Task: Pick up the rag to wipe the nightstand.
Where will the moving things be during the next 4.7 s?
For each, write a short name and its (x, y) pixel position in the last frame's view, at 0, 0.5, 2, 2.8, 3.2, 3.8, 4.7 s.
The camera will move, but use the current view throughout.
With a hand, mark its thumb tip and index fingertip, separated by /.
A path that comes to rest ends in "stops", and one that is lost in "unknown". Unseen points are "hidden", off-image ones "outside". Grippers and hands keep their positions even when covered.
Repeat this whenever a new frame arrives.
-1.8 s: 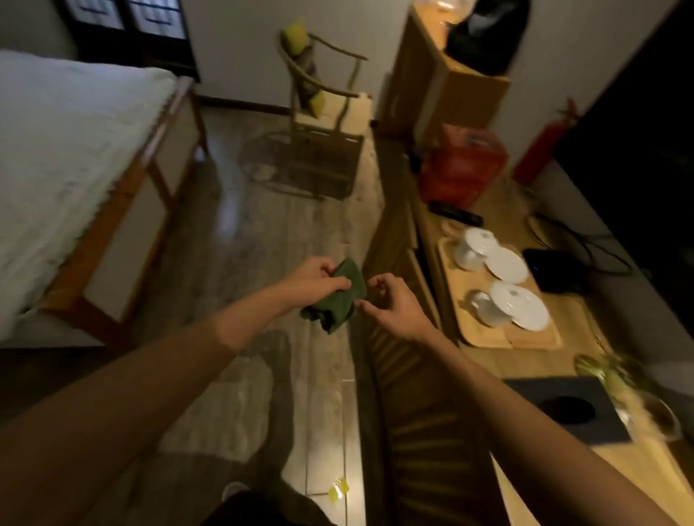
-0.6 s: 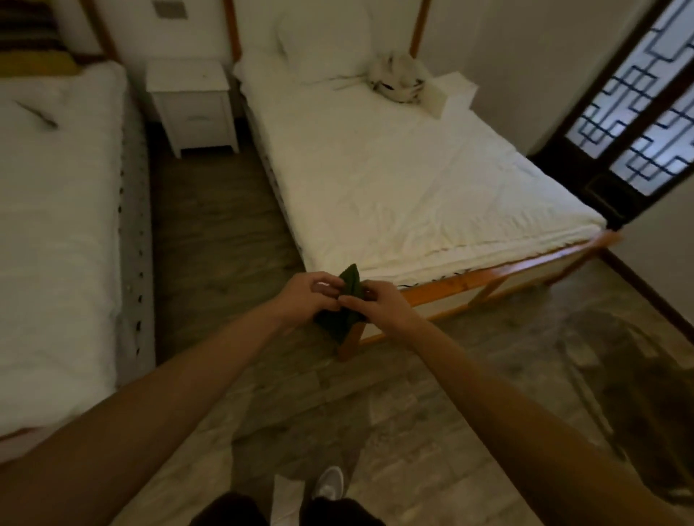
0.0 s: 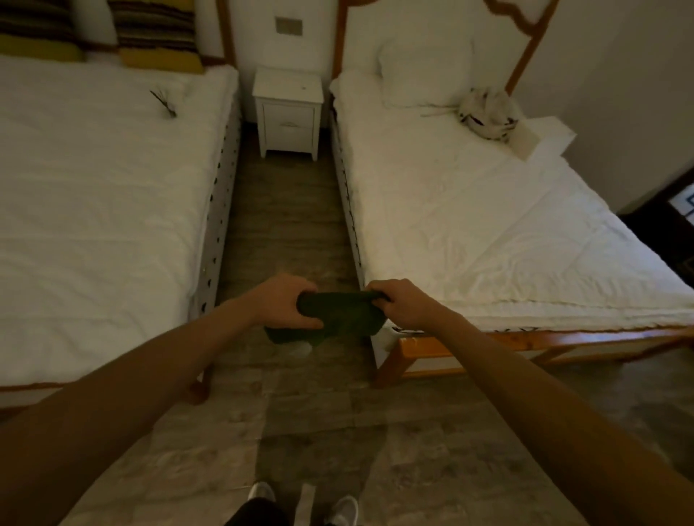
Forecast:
dark green rag: (334, 314) (286, 258) (249, 52) (261, 40) (260, 54) (267, 85) (273, 77)
left hand: (319, 318)/(314, 311) (250, 249)/(242, 255) (250, 28)/(249, 26) (248, 34)/(249, 31) (244, 53)/(246, 52) (255, 77)/(256, 78) (266, 75)/(264, 74)
right hand: (377, 300)/(367, 305) (335, 248)/(330, 247) (248, 36)/(252, 58) (276, 41)/(278, 47) (273, 54)/(275, 58) (280, 84)/(283, 86) (267, 73)/(267, 71)

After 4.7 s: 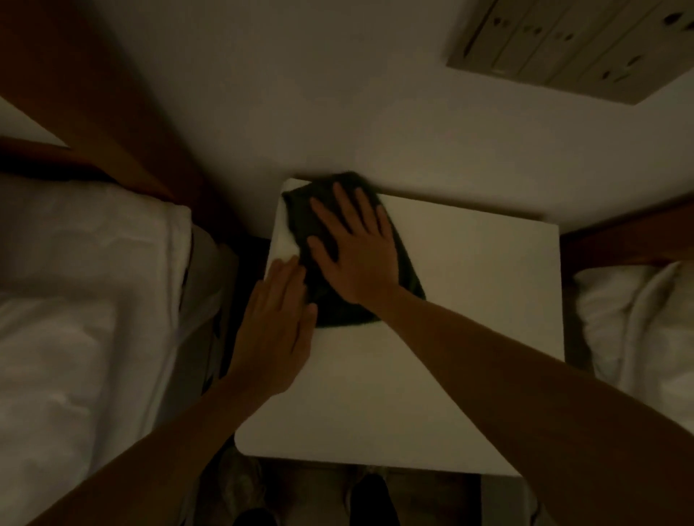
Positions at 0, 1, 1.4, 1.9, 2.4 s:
dark green rag: (345, 249) (416, 260) (469, 351) (433, 288) (505, 424)
left hand: (309, 303)/(300, 264) (379, 294)/(364, 248) (399, 279)/(395, 241) (402, 273)/(389, 234) (422, 312)/(454, 281)
right hand: (316, 238)/(321, 202) (388, 246)/(386, 214) (464, 322)/(504, 309) (409, 274)/(417, 243) (520, 403)/(553, 385)

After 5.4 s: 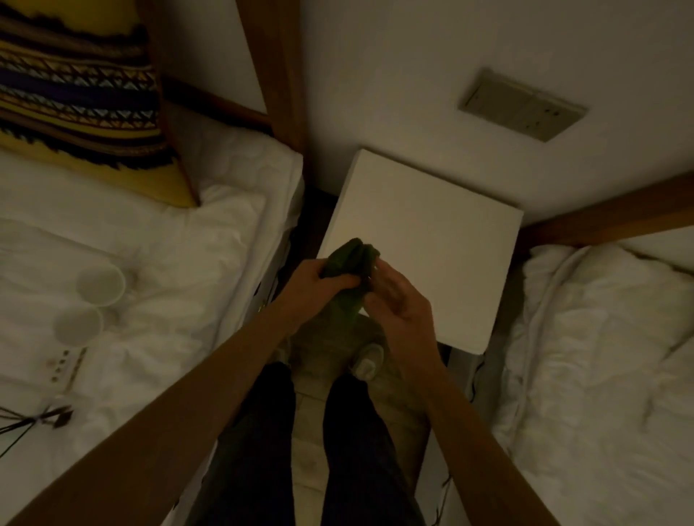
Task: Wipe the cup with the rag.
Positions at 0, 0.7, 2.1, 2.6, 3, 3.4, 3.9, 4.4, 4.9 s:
dark green rag: (349, 273) (497, 51) hidden hidden hidden hidden hidden hidden hidden
left hand: (358, 279)/(355, 273) outside unknown
right hand: (370, 298)/(381, 267) outside unknown

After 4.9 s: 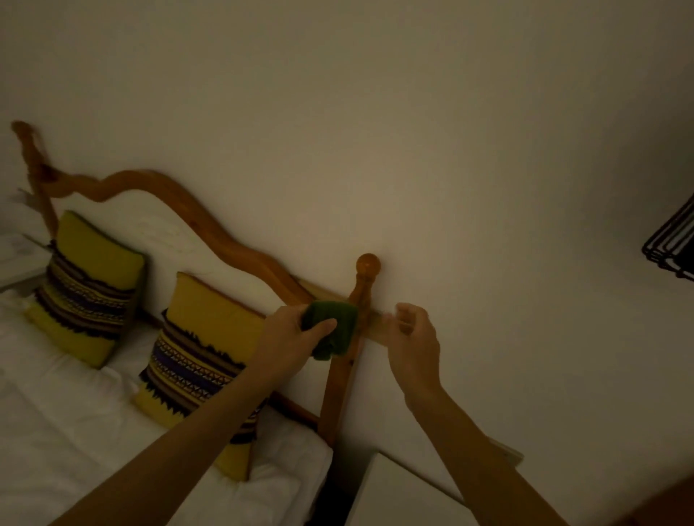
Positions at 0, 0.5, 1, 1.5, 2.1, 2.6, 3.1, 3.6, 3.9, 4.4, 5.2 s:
dark green rag: (331, 328) (243, 401) outside (226, 516) (240, 333) (306, 222) (323, 193) (357, 196) (374, 136) (361, 113) (355, 114)
white ceramic cup: hidden outside outside (156, 511) (201, 336) (271, 226) (294, 186) (327, 181) (334, 121) (316, 128) (288, 88)
left hand: (333, 318)/(330, 314) (261, 440)/(266, 394) outside/(148, 519) (173, 525)/(148, 500) (220, 346)/(199, 321) (282, 260)/(282, 201) (297, 214)/(310, 174) (307, 167)/(317, 139) (326, 78)/(344, 93) (254, 48)/(317, 82) (244, 1)/(315, 23)
right hand: (389, 311)/(395, 301) (247, 385)/(239, 400) outside (227, 522)/(221, 515) (229, 342)/(244, 313) (318, 206)/(304, 181) (315, 188)/(354, 150) (373, 159)/(377, 144) (369, 118)/(402, 88) (362, 85)/(391, 59) (370, 86)/(364, 56)

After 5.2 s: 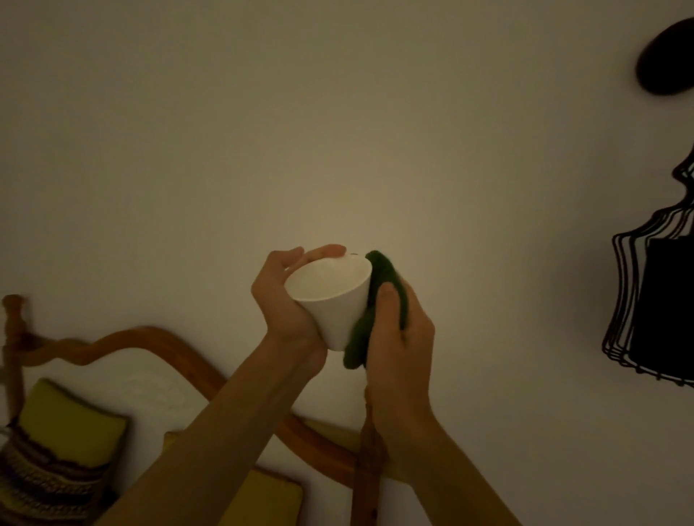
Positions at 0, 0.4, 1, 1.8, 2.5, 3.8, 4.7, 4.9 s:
dark green rag: (376, 304) (357, 335) (343, 366) (372, 347) (375, 327) (351, 362) (312, 350) (298, 361)
white ceramic cup: (332, 297) (323, 291) (308, 301) (306, 300) (318, 339) (298, 352) (276, 318) (268, 316)
left hand: (297, 248)/(343, 254) (273, 250)/(329, 251) (321, 266)/(304, 269) (296, 270)/(306, 266) (324, 330)/(341, 309) (311, 355)/(330, 315) (284, 325)/(318, 313) (291, 327)/(319, 321)
right hand: (387, 288)/(375, 266) (377, 302)/(359, 287) (351, 344)/(340, 333) (379, 324)/(371, 316) (380, 290)/(350, 294) (347, 325)/(332, 322) (305, 328)/(313, 308) (292, 340)/(306, 309)

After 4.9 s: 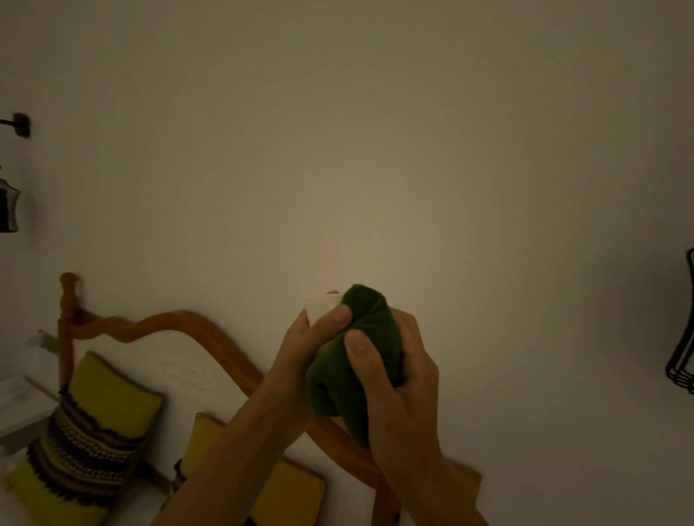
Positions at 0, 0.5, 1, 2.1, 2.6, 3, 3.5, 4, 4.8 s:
dark green rag: (354, 358) (382, 353) (391, 358) (405, 396) outside outside outside outside outside
white ceramic cup: (323, 310) (345, 324) (354, 327) (363, 390) outside outside outside outside outside
left hand: (353, 323)/(367, 320) (343, 322)/(346, 279) (365, 351)/(357, 293) (340, 427)/(369, 363) outside/(321, 482) outside outside outside outside
right hand: (352, 337)/(360, 307) (402, 323)/(392, 310) (403, 321)/(371, 323) (402, 350)/(372, 350) unknown

